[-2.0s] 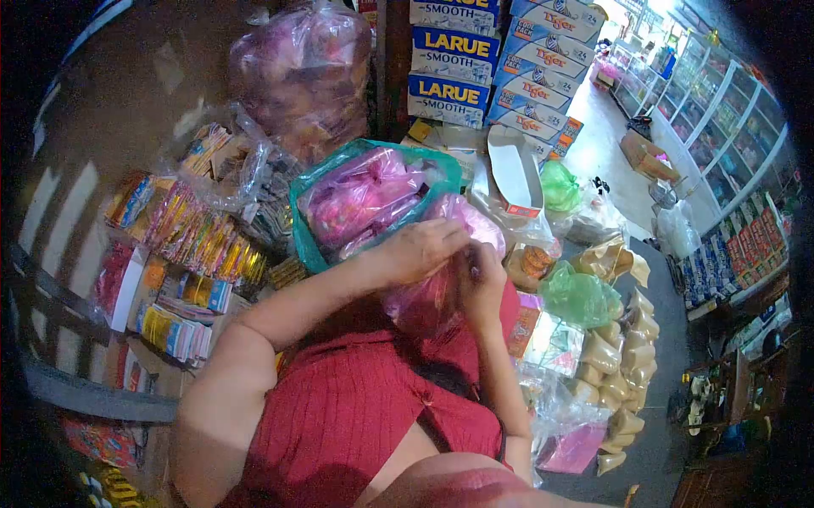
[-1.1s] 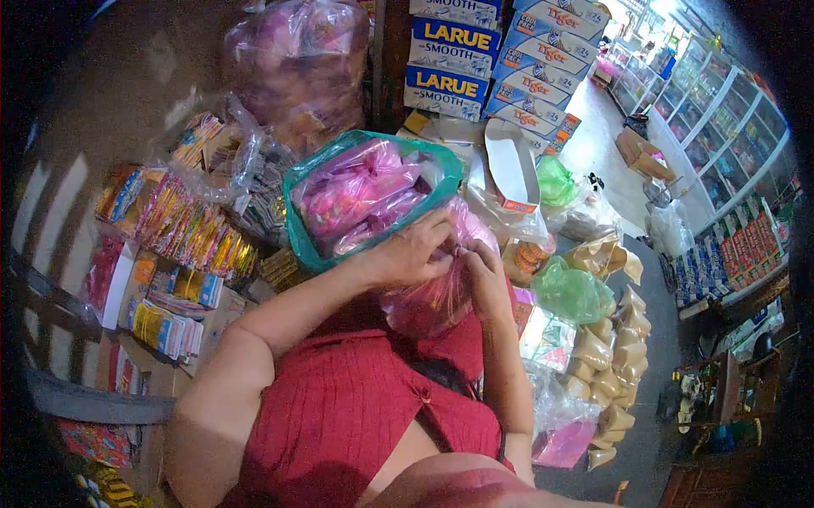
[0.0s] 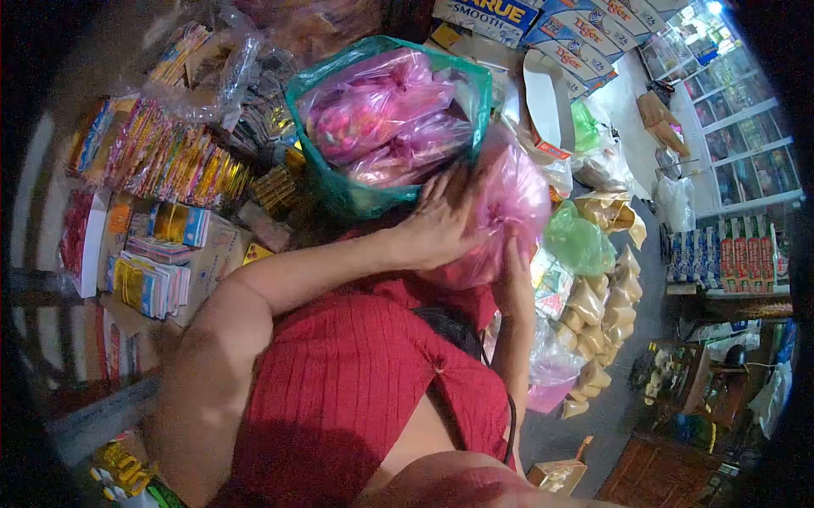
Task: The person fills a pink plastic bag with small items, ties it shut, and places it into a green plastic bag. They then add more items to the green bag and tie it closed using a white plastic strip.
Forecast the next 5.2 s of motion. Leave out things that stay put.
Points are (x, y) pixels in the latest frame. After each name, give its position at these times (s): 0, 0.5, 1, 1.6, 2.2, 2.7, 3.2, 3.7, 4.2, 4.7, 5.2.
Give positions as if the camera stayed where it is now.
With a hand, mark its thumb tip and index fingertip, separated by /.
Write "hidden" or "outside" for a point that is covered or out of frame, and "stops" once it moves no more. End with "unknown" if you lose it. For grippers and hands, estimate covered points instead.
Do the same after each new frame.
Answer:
filled pink plastic bag: (499, 210) (578, 105) (415, 120) (411, 127) (420, 125) (410, 111) (390, 103) (399, 121) (420, 119) (406, 126) (421, 150)
green plastic bag with packets: (385, 127) (385, 127) (385, 127) (394, 143) (386, 130) (391, 102) (393, 105) (399, 124) (400, 133) (390, 144) (402, 153)
left hand: (488, 236)/(478, 164) (536, 153)/(556, 84) (446, 130)/(428, 62) (431, 112)/(439, 72) (428, 139)/(456, 99) (407, 125)/(429, 92) (395, 36)/(391, 34) (405, 55)/(402, 52) (415, 113)/(408, 77) (384, 153)/(392, 97) (418, 121)/(419, 81)
right hand: (505, 245)/(510, 221) (527, 165)/(527, 134) (399, 179)/(438, 131) (448, 207)/(454, 180) (420, 185)/(419, 162) (417, 151)/(414, 129) (396, 153)/(400, 82) (423, 164)/(412, 105) (426, 149)/(423, 119) (431, 135)/(421, 92) (426, 122)/(421, 107)

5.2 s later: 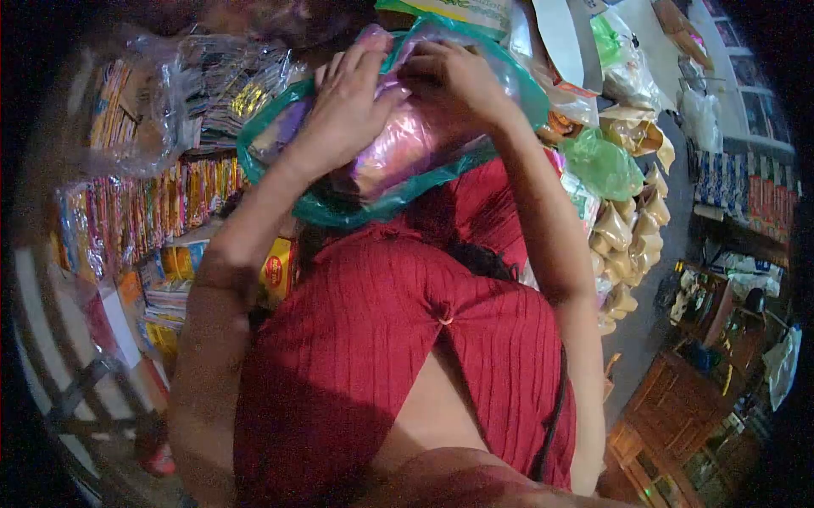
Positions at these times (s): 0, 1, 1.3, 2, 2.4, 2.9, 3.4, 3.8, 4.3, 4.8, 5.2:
filled pink plastic bag: (413, 127) (458, 66) (447, 72) (350, 50) (344, 58) (404, 63) (421, 70) (364, 86) stops
green plastic bag with packets: (392, 133) (407, 112) (408, 115) (357, 90) (360, 89) (386, 99) (389, 106) (352, 94) stops
white plastic strip: hidden hidden hidden hidden hidden (620, 189) (725, 244) (695, 185) (545, 186) (529, 184) (525, 176)
left hand: (402, 99)/(391, 45) (386, 136)/(385, 90) (355, 111)/(357, 73) (322, 113)/(306, 59) (328, 114)/(301, 57) (363, 114)/(361, 63) (379, 116)/(366, 60) (420, 45)/outside (579, 119)/(581, 108) (559, 110)/(557, 111) (551, 112)/(550, 107)
right hand: (413, 90)/(403, 70) (429, 128)/(427, 110) (504, 130)/(502, 118) (553, 165)/(560, 157) (508, 153)/(509, 148) (636, 204)/(634, 198) (741, 319)/(749, 310) (716, 214)/(730, 179) (623, 133)/(625, 113) (579, 125)/(574, 117) (575, 124)/(574, 113)

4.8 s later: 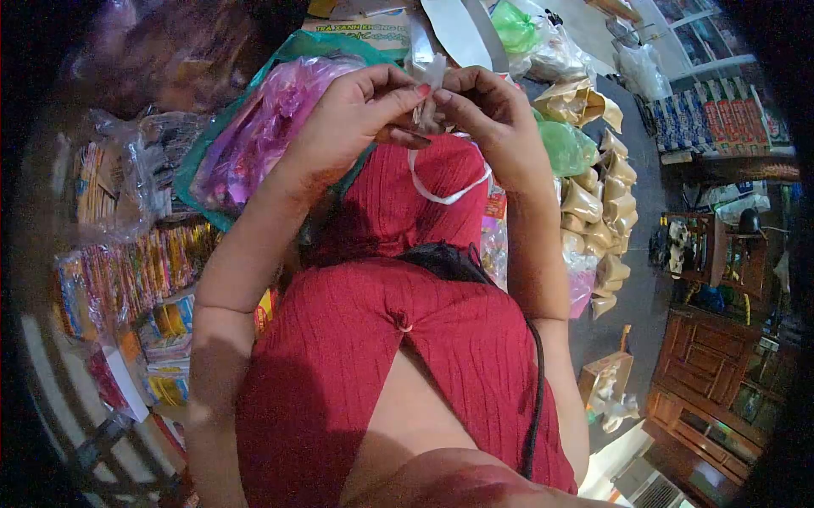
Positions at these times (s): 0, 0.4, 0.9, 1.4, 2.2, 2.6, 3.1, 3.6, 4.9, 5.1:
white plastic strip: (417, 163) (414, 158) (424, 143) (411, 149) (390, 159) (403, 118) (438, 18) (378, 125) (459, 10) (458, 54)
left hand: (418, 90)/(424, 93) (413, 96)/(418, 93) (418, 102)/(424, 97) (415, 108)/(419, 106) unknown
right hand: (440, 96)/(440, 92) (442, 97)/(442, 89) (440, 101)/(441, 85) (430, 112)/(431, 106) (610, 204)/(610, 202) (561, 134)/(561, 132) (423, 131)/(404, 85) outside (554, 21)/outside (546, 57)/(536, 24)

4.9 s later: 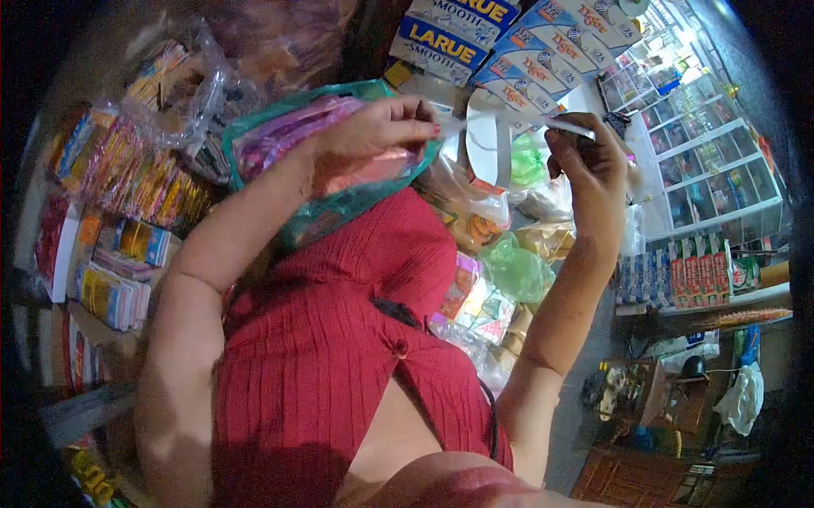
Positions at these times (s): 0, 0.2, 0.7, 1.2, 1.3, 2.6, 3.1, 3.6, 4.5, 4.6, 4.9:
white plastic strip: (502, 117) (493, 138) (490, 150) (410, 94) (399, 93) (506, 151) (453, 148) (465, 148) (434, 81) stops
left hand: (431, 134)/(438, 123) (422, 136)/(417, 78) (475, 163)/(475, 176) (428, 64)/(447, 81) (412, 42)/(433, 58) (411, 139)/(403, 168) (390, 106)/(398, 124) (464, 162)/(462, 174) (444, 82)/(451, 101) (445, 83)/(458, 101) (446, 87)/(462, 104)
right hand: (550, 138)/(553, 122) (538, 154)/(539, 135) (503, 154)/(515, 113) (441, 190)/(441, 181) (448, 196)/(449, 191) (583, 192)/(569, 192) (573, 179)/(557, 157) (478, 141)/(467, 133) (448, 178)/(459, 168) (442, 174)/(454, 165) (444, 172)/(455, 161)

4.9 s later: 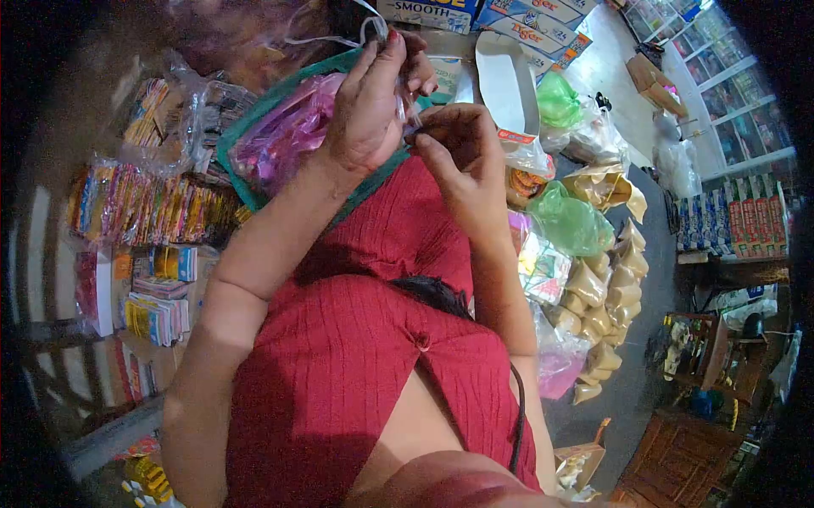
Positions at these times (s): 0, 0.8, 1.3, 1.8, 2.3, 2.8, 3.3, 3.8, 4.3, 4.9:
green plastic bag with packets: (305, 140) (305, 140) (305, 140) (305, 140) (305, 140) (305, 140) (330, 144) stops
white plastic strip: (379, 32) (404, 125) (382, 155) (382, 168) (396, 156) (364, 154) (395, 221) (373, 214) (348, 211) (348, 208)
left hand: (394, 36)/(422, 49) (374, 59)/(398, 63) (337, 115)/(356, 124) (401, 174)/(418, 176) (399, 173)/(417, 163) (373, 189)/(393, 130) (345, 190)/(338, 159) (356, 206)/(348, 189) (351, 202)/(342, 194) (334, 201)/(336, 195)
right hand: (421, 134)/(435, 119) (432, 166)/(443, 156) (467, 225)/(476, 199) (405, 190)/(408, 163) (412, 181)/(414, 164) (391, 165)/(392, 159) (397, 205)/(399, 195) (379, 220)/(379, 209) (353, 214)/(363, 205) (351, 211)/(362, 206)

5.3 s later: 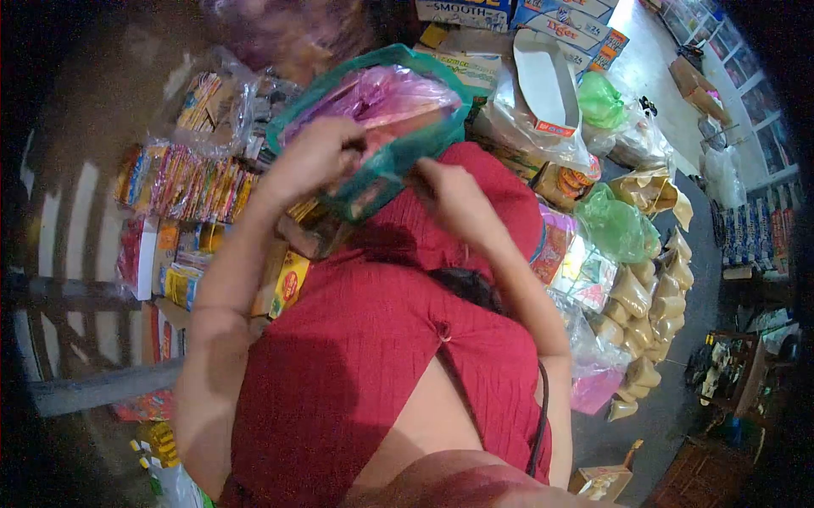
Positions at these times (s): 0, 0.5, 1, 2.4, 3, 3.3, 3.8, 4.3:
green plastic bag with packets: (375, 133) (354, 128) (367, 130) (393, 138) (390, 136) (387, 138) stops
white plastic strip: (380, 155) (369, 108) (354, 89) (375, 87) (379, 85) (377, 88) (378, 85) (385, 87)
left hand: (354, 157)/(359, 144) (364, 99)/(376, 75) (360, 83)/(355, 74) (366, 80)/(371, 79) (358, 92)/(368, 88) (359, 100)/(372, 89) (362, 88)/(373, 83) (374, 97)/(376, 96)
right hand: (411, 183)/(420, 176) (366, 117)/(375, 113) (361, 100)/(365, 92) (384, 90)/(390, 93) (396, 88)/(399, 76) (390, 91)/(389, 82) (391, 94)/(389, 84) (387, 93)/(394, 86)

